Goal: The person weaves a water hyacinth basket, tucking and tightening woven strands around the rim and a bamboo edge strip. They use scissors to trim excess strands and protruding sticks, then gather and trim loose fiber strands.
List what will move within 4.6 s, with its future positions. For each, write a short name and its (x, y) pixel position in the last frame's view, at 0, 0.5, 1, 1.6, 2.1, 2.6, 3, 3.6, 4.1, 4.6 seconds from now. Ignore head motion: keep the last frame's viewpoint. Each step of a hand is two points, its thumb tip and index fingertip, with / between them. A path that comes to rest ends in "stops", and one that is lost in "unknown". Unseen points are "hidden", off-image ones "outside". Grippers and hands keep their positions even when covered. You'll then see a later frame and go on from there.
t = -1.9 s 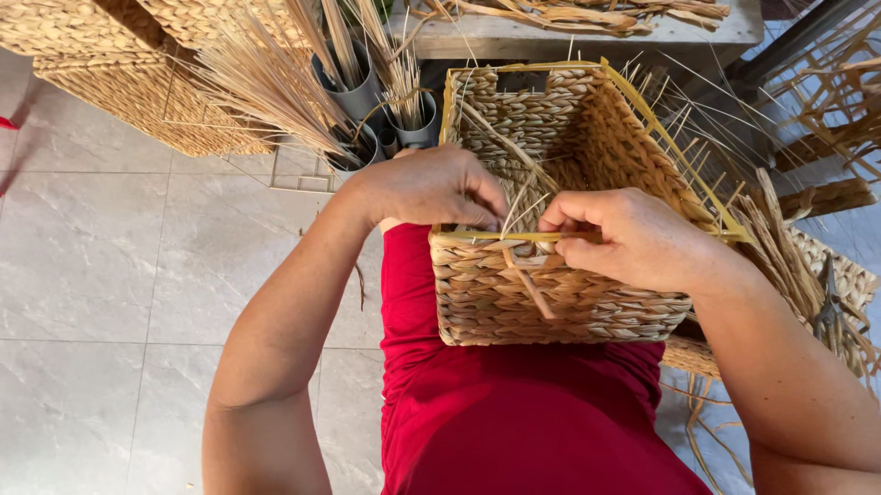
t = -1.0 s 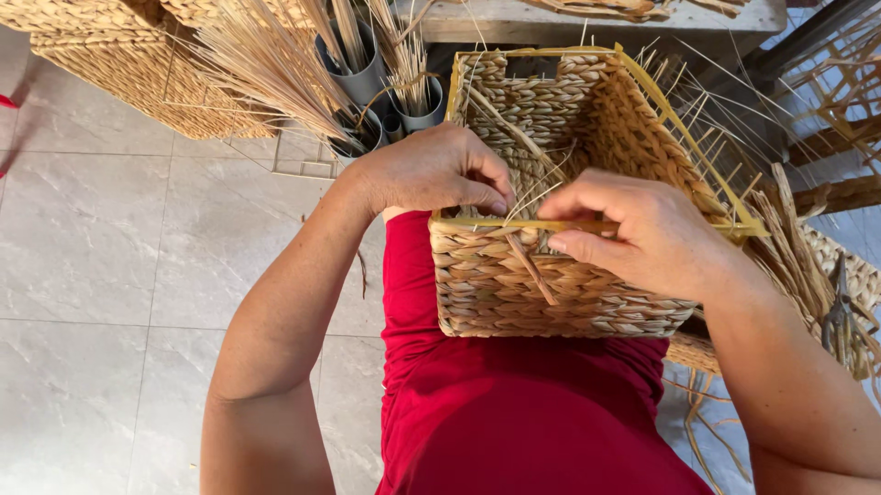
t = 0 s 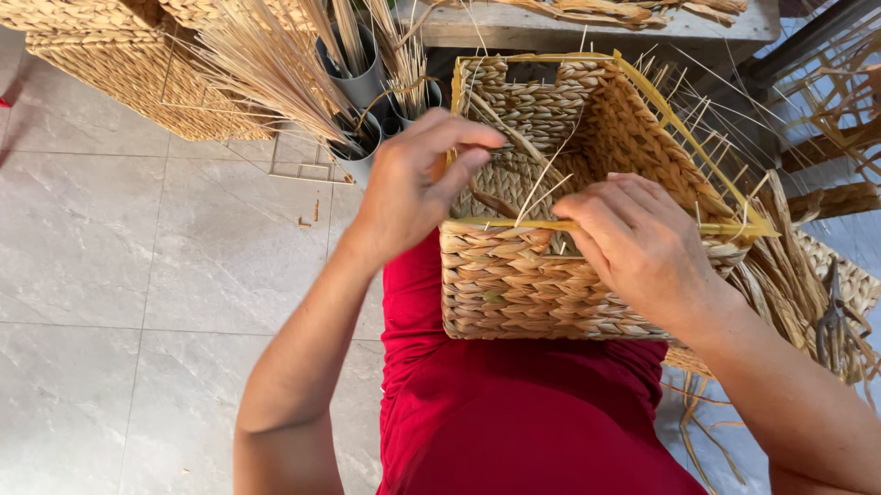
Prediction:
water hyacinth weaving strand: (493, 203) (488, 202) (482, 208) (486, 207) (484, 213) (483, 212) (489, 215) (497, 220) (504, 225) (505, 225)
left hand: (478, 160)/(490, 143) (491, 261)/(515, 227) (494, 265)/(516, 233) (498, 267)/(518, 241) (503, 261)/(512, 242) (523, 244)/(518, 239) (524, 239)/(517, 241) (513, 248)/(497, 200) (513, 238)/(508, 219) (517, 242)/(513, 220)
right hand: (570, 219)/(566, 204) (557, 227)/(537, 195) (528, 214)/(513, 208) (528, 219)/(519, 224) (504, 219)/(521, 239) (498, 212)/(514, 232) (535, 196)/(533, 189) (552, 231)/(548, 220) stops

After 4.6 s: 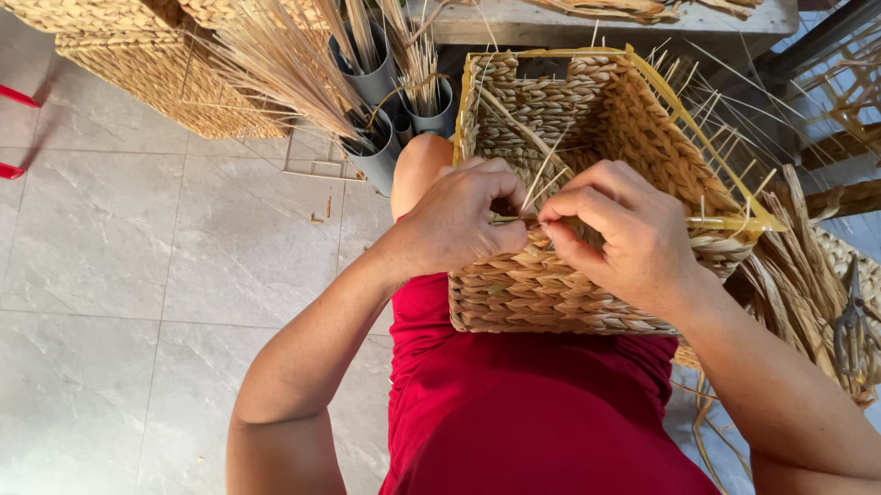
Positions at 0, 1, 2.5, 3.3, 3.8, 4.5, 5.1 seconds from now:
left hand: (521, 236)/(517, 214) (524, 249)/(524, 223) (511, 217)/(529, 224) (520, 221)/(535, 220) (534, 221)/(542, 224) (510, 279)/(505, 240) (492, 247)/(487, 236)
right hand: (550, 223)/(548, 214) (547, 244)/(546, 232) (555, 248)/(540, 236) (556, 251)/(541, 231) (570, 257)/(547, 226) (534, 258)/(553, 227) outside

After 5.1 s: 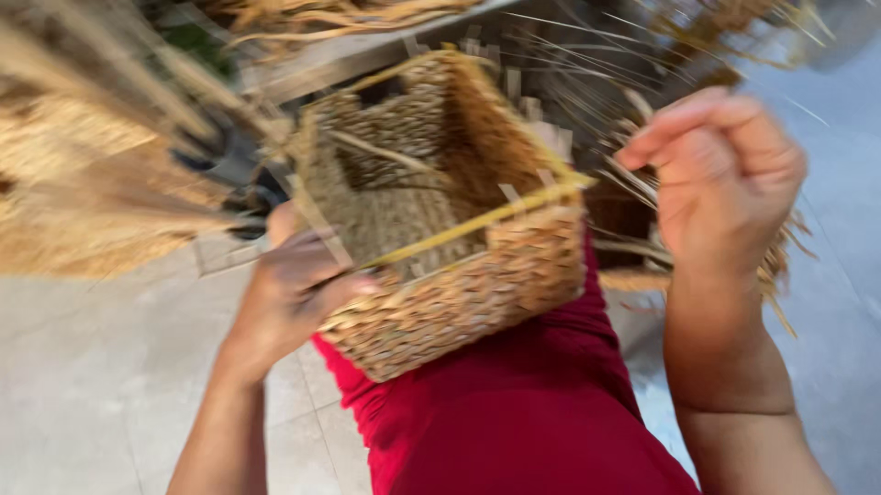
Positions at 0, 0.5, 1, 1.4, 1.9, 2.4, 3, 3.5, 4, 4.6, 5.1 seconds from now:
woven water hyacinth basket with yellow rim: (434, 213) (444, 214) (444, 214) (443, 208) (446, 204) (449, 204) (449, 202) (446, 204) (440, 205) (438, 206) (448, 198)
metal scissors: (722, 208) (756, 203) (770, 219) (684, 233) (507, 263) (492, 264) (542, 223) (439, 226) (435, 227) (462, 209) (408, 337)
left hand: (369, 290)/(363, 280) (224, 280)/(227, 243) (377, 318)/(371, 316) (406, 286)/(401, 275) (393, 292)/(378, 288) (396, 291)/(379, 288) (269, 312)/(244, 306) (357, 305)/(351, 274) (360, 304)/(349, 276) (326, 310)/(311, 292) (356, 277)/(348, 248)
right hand: (681, 133)/(666, 131) (760, 219)/(778, 208) (731, 228)/(747, 206) (713, 236)/(737, 199) (567, 268)/(522, 227) (547, 272)/(507, 236) (590, 264)/(562, 191) (518, 251)/(476, 187) (513, 257)/(464, 195) (530, 254)/(495, 169) (484, 334)/(404, 294)

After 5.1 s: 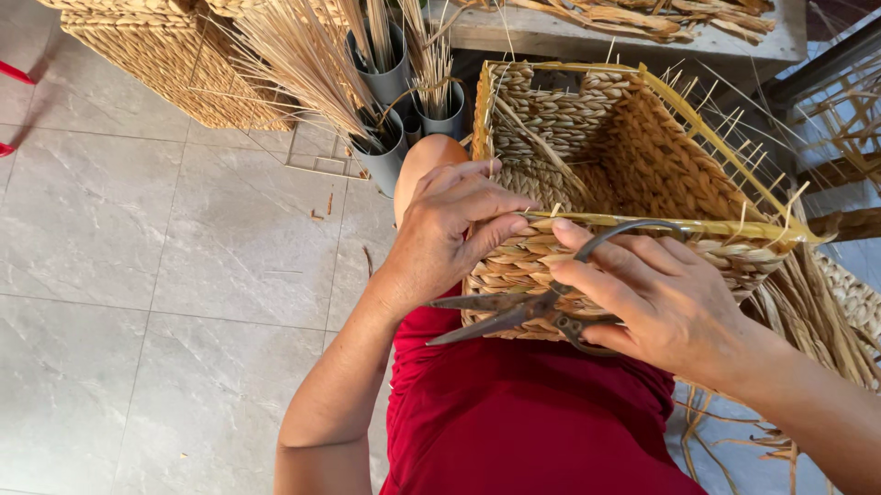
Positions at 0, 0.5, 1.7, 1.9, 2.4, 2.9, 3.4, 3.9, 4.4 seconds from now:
metal scissors: (548, 305) (537, 294) (584, 333) (659, 305) (704, 285) stops
left hand: (525, 231)/(527, 203) (520, 226)/(503, 224) (531, 197)/(543, 210) (529, 211)/(527, 210) (489, 228)/(471, 205) (491, 229)/(471, 204) (486, 229)/(477, 214) (490, 230)/(467, 225) (487, 233)/(469, 228)
right hand: (595, 338)/(563, 266) (568, 325)/(541, 263) (613, 373)/(613, 300) (649, 341)/(683, 279) (655, 311)/(712, 271) stops

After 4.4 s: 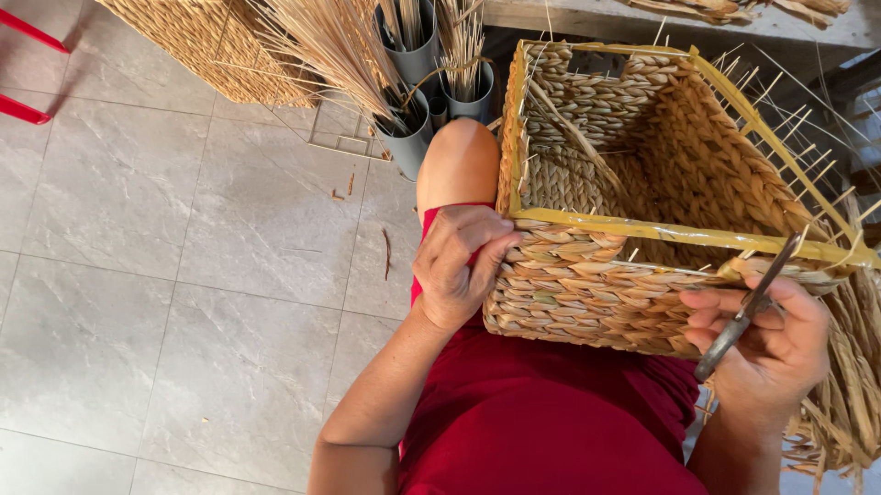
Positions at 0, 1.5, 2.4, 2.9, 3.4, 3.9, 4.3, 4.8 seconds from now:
woven water hyacinth basket with yellow rim: (650, 206) (652, 213) (642, 213) (644, 218) (635, 215) (635, 215) (648, 206) (647, 186)
metal scissors: (750, 305) (778, 283) (743, 228) (879, 324) (761, 331) (778, 341) (806, 300) (812, 277)
left hand: (517, 234)/(499, 229) (561, 234)/(563, 213) (645, 235)/(631, 217) (721, 250)/(706, 237) (604, 273)/(606, 261) (445, 288)/(435, 265) (496, 271)/(462, 213) (493, 220)/(468, 166)
right hand: (688, 318)/(755, 286) (725, 318)/(774, 272) (737, 268)/(788, 208) (811, 346)/(855, 317) (726, 345)/(751, 319) (739, 358)/(765, 324) (764, 322)/(787, 287) (774, 301)/(792, 264)

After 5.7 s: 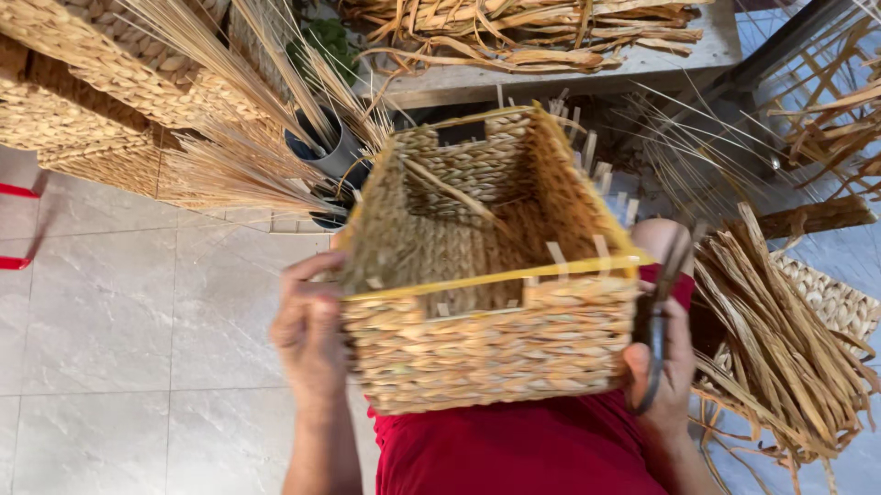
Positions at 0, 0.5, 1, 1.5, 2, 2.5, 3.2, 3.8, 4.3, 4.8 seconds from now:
woven water hyacinth basket with yellow rim: (489, 264) (322, 263) (299, 262) (308, 267) (311, 266) (348, 264) (387, 263) (473, 256) (599, 238) (587, 236)
metal scissors: (661, 305) (600, 202) (571, 191) (506, 203) (469, 319) (486, 323) (599, 224) (630, 163) (754, 172) (758, 199)
small dark wooden stool: hidden (519, 209) (499, 199) (539, 191) (515, 242) (540, 263) (555, 262) (605, 214) (532, 196) (443, 175)
left hand: (332, 298)/(345, 303) (116, 375)/(150, 347) (119, 393)/(165, 328) (108, 409)/(138, 352) (117, 407)/(147, 350) (144, 369)/(172, 330) (179, 334)/(203, 301) (315, 240)/(330, 256) (482, 227)/(479, 231) (491, 275)/(487, 273)
right hand: (645, 341)/(656, 288) (581, 194)/(603, 172) (544, 186)/(561, 156) (514, 208)/(502, 175) (476, 313)/(454, 298) (474, 328)/(462, 298) (584, 219)/(619, 203) (597, 142)/(624, 128) (697, 184)/(719, 150) (718, 206)/(733, 183)

